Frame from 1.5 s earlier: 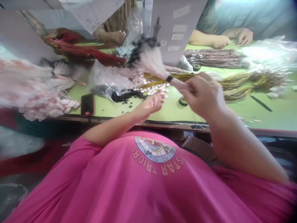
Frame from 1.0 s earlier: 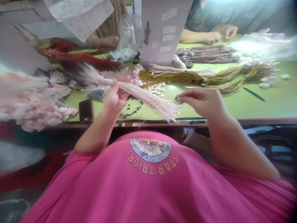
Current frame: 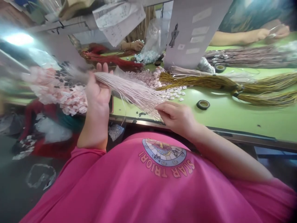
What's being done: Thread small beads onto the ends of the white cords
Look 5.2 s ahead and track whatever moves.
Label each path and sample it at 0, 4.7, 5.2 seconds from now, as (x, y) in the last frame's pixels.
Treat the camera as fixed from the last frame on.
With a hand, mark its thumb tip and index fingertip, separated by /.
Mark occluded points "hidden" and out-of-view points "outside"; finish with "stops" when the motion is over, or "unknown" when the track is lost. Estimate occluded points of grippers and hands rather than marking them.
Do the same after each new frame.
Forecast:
white cord bundle bound with black tape: (204, 73) (261, 48) (268, 63)
left hand: (89, 67)/(99, 67) (117, 89)/(120, 90) (148, 117)/(152, 109)
right hand: (161, 111)/(153, 110) (263, 38)/(273, 52) unknown

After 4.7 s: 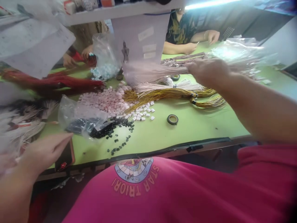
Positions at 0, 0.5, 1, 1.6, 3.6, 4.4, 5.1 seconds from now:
white cord bundle bound with black tape: (200, 66) (208, 83) (220, 107) (202, 106) (160, 135) (164, 140) (156, 141)
left hand: (65, 141)/(72, 137) (121, 158)/(124, 144) (132, 140)/(136, 130) (148, 81)/(148, 79) unknown

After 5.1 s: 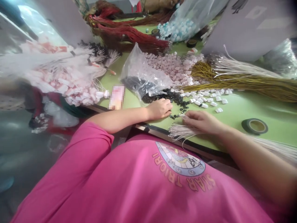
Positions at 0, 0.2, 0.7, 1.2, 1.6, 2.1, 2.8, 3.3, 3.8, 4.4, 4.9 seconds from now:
white cord bundle bound with black tape: (225, 138) (224, 138) (224, 138) (245, 142) (248, 143) stops
handful of small black beads: hidden hidden (173, 109) (167, 100) (178, 107) (189, 110) (189, 109) (190, 110) (185, 107) (189, 109) (190, 109)
left hand: (171, 112)/(168, 110) (171, 112)/(169, 110) (172, 109)/(172, 109) (171, 96)/(170, 97) (183, 102)/(182, 101) (190, 112)/(192, 109) (190, 112)/(188, 109) (191, 113)/(190, 110) (185, 107)/(186, 105) (187, 110)/(190, 108) (190, 108)/(192, 108)
right hand: (183, 120)/(187, 123) (181, 126)/(183, 125) (186, 119)/(189, 125) (191, 116)/(190, 118) (194, 115)/(198, 117) (197, 113)/(198, 113) (195, 112)/(196, 115) (193, 112)/(193, 115) (197, 111)/(202, 115) (196, 112)/(198, 114) (195, 112)/(196, 114)

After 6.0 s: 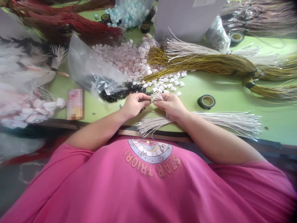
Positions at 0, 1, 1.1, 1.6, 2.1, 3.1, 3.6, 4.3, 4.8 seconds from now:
left hand: (152, 103)/(151, 100) (149, 103)/(149, 101) (147, 100)/(148, 100) (148, 103)/(153, 100) (151, 105)/(150, 101) (153, 107)/(150, 102) (153, 107)/(151, 104) (146, 100)/(145, 99) (149, 103)/(150, 100)

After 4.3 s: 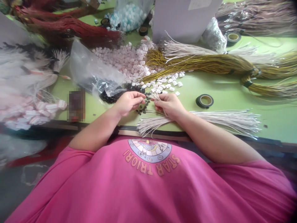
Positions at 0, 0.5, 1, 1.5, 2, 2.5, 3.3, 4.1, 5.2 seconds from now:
handful of small black beads: (145, 99) (149, 102) (148, 102) (148, 102) (150, 102) (150, 103) (141, 102) (146, 101) (151, 103)
left hand: (144, 101)/(144, 99) (148, 104)/(148, 100) (149, 102)/(149, 101) (149, 102)/(150, 101) (151, 105)/(149, 101) (152, 106)/(151, 103) (144, 93)/(146, 101) (150, 100)/(145, 103) (152, 106)/(152, 102)

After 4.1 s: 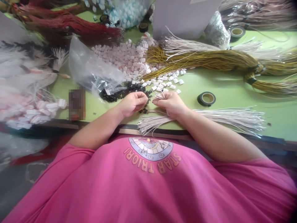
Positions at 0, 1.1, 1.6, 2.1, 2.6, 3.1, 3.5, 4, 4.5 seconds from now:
handful of small black beads: (147, 99) (151, 101) (141, 97) (149, 99) (149, 99) (149, 100) (149, 99) (151, 100) (145, 97)
left hand: (151, 99)/(145, 101) (153, 104)/(153, 100) (140, 100)/(142, 95) (145, 99)/(151, 97) (148, 101)/(148, 99) (150, 103)/(149, 98) (151, 102)/(149, 98) (152, 103)/(151, 100) (143, 99)/(144, 96)

